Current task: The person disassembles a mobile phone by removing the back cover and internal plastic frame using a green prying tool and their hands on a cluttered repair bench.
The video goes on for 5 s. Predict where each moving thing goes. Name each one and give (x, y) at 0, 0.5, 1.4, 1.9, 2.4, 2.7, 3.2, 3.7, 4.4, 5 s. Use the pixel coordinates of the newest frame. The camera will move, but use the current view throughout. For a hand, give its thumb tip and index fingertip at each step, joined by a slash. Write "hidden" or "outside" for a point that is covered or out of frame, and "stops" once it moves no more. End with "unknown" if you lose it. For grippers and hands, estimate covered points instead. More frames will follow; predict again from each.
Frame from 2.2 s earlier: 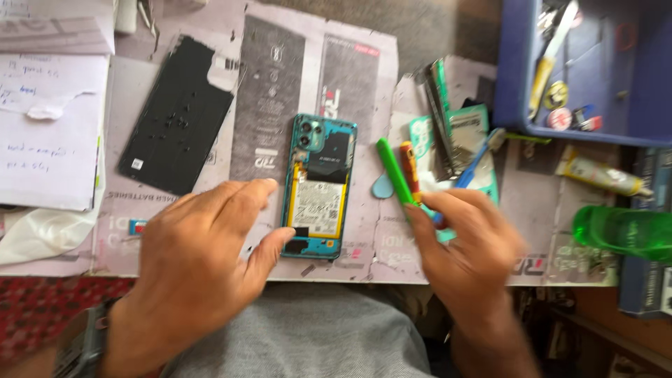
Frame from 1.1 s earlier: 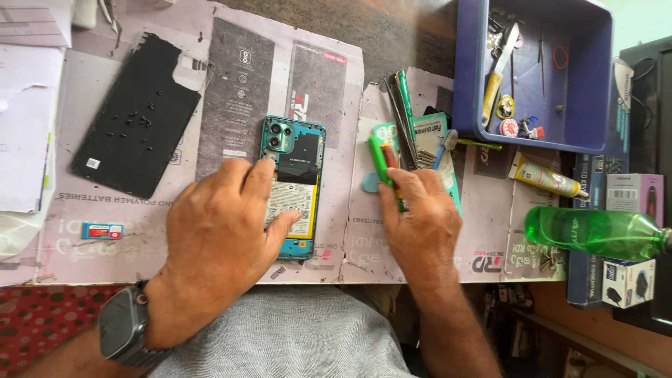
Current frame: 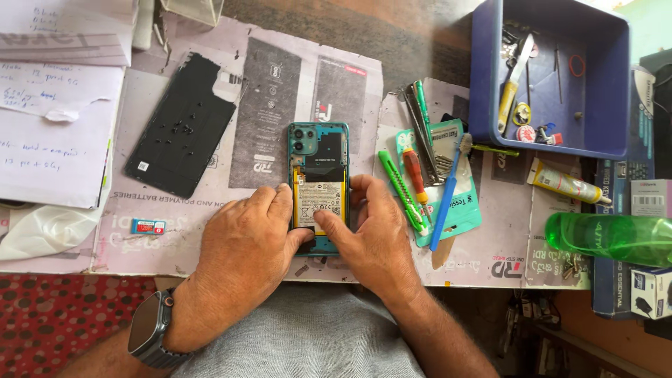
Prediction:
teal smartphone without back cover: (319, 189) (335, 196) (364, 206) (344, 203) (350, 199) (375, 181) (359, 200) (347, 211) (317, 207) (325, 200)
left hand: (310, 240)/(286, 208) (305, 154)/(316, 88) (325, 164)/(337, 140) (308, 172)/(325, 148) (311, 170)/(328, 140) (323, 157)/(325, 115) (341, 187)/(333, 165) (226, 167)/(213, 139) (127, 229)/(113, 215) (183, 228)/(170, 205)
right hand: (318, 216)/(343, 184) (337, 222)/(346, 200) (357, 232)/(325, 169) (325, 246)/(317, 169) (336, 238)/(317, 170) (392, 176)/(318, 173) (382, 194)/(324, 180) (362, 225)/(330, 176) (344, 220)/(319, 170) (340, 213)/(310, 175)

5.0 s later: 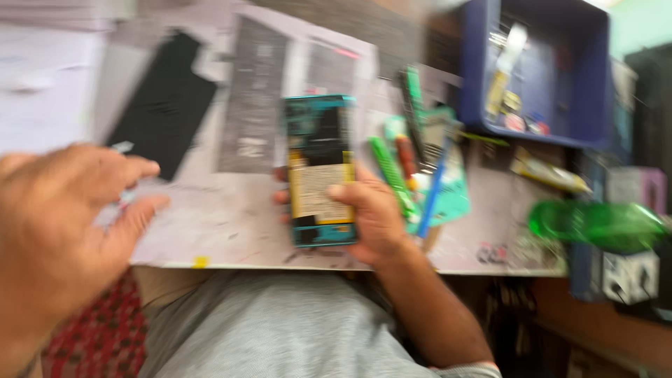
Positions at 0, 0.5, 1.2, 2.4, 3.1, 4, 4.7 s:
teal smartphone without back cover: (320, 171) (326, 176) (310, 164) (300, 178) (326, 181) (327, 207) (314, 220)
left hand: (168, 201)/(153, 176) (311, 202)/(296, 148) (310, 163)/(326, 150) (276, 163)/(305, 155) (300, 162)/(291, 120) (330, 160)/(340, 124) (302, 171)/(322, 148)
right hand: (335, 190)/(304, 152) (359, 179)/(312, 161) (311, 187)/(322, 125) (336, 188)/(333, 148) (352, 215)/(296, 170) (348, 233)/(304, 165) (309, 258)/(307, 161)

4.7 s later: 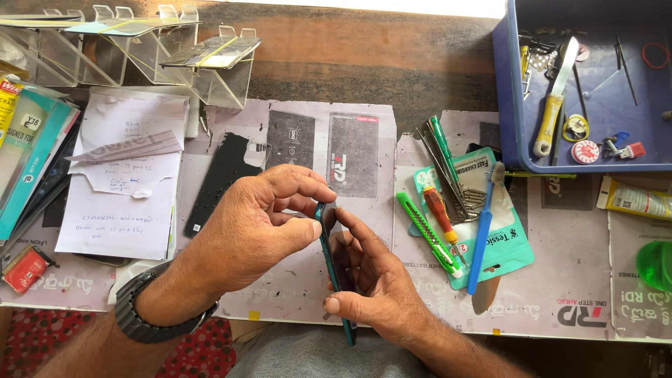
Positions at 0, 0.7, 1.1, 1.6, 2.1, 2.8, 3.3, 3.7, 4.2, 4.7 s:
left hand: (313, 229)/(332, 206) (309, 230)/(330, 203) (306, 228)/(329, 202) (301, 230)/(328, 204) (297, 229)/(326, 205) (297, 229)/(328, 206) (300, 231)/(330, 208) stops

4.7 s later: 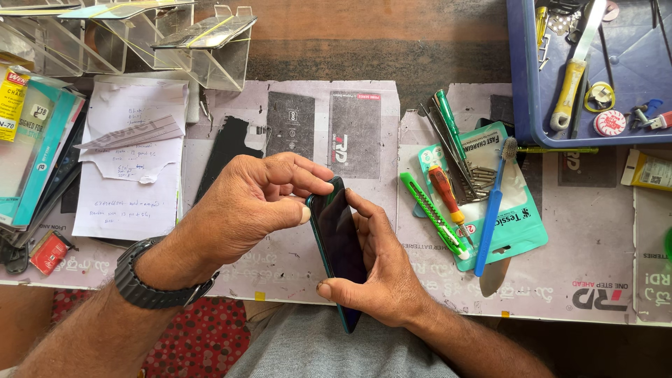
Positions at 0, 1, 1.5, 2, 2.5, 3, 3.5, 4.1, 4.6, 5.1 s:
left hand: (302, 212)/(327, 195) (301, 216)/(323, 195) (323, 222)/(337, 183) (318, 229)/(334, 182) (319, 232)/(335, 182) (318, 232)/(332, 180) (326, 246)/(338, 176) stops

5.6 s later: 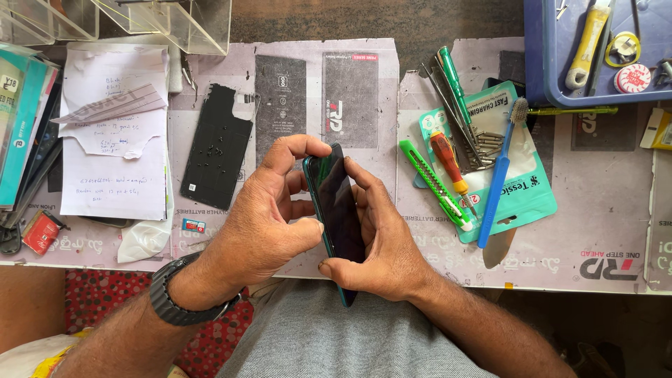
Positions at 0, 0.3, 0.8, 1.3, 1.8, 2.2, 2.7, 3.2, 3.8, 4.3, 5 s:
teal smartphone without back cover: (336, 223) (337, 224) (346, 227) (340, 226) (329, 242) (331, 244) (331, 234) stops
left hand: (316, 227)/(328, 152) (319, 224)/(326, 154) (325, 229)/(330, 157) (320, 227)/(325, 162) (308, 225)/(316, 172) (301, 217)/(314, 177) (304, 215)/(316, 173) (301, 214)/(314, 172) (296, 206)/(310, 172) (291, 202)/(309, 169) (298, 211)/(314, 172)
right hand: (326, 269)/(345, 161) (329, 271)/(345, 163) (335, 278)/(346, 164) (327, 277)/(337, 168) (330, 284)/(330, 173) (336, 285)/(323, 180) (331, 281)/(331, 173) (329, 279)/(332, 174) stops

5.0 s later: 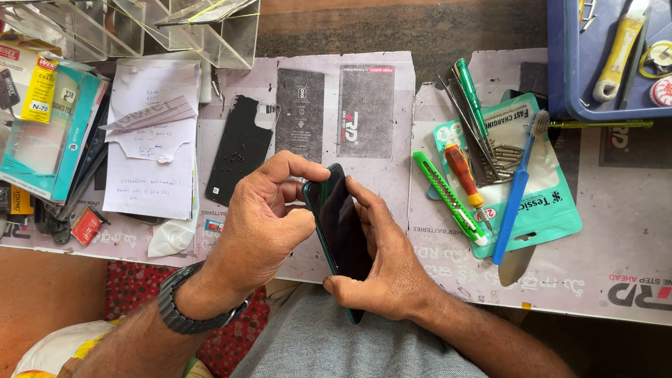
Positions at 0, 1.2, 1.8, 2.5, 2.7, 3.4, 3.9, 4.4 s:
left hand: (311, 217)/(329, 180) (303, 210)/(324, 182) (295, 208)/(320, 183) (299, 207)/(323, 183) (305, 214)/(325, 182) (315, 221)/(326, 181) (319, 227)/(322, 167) (327, 241)/(336, 188)

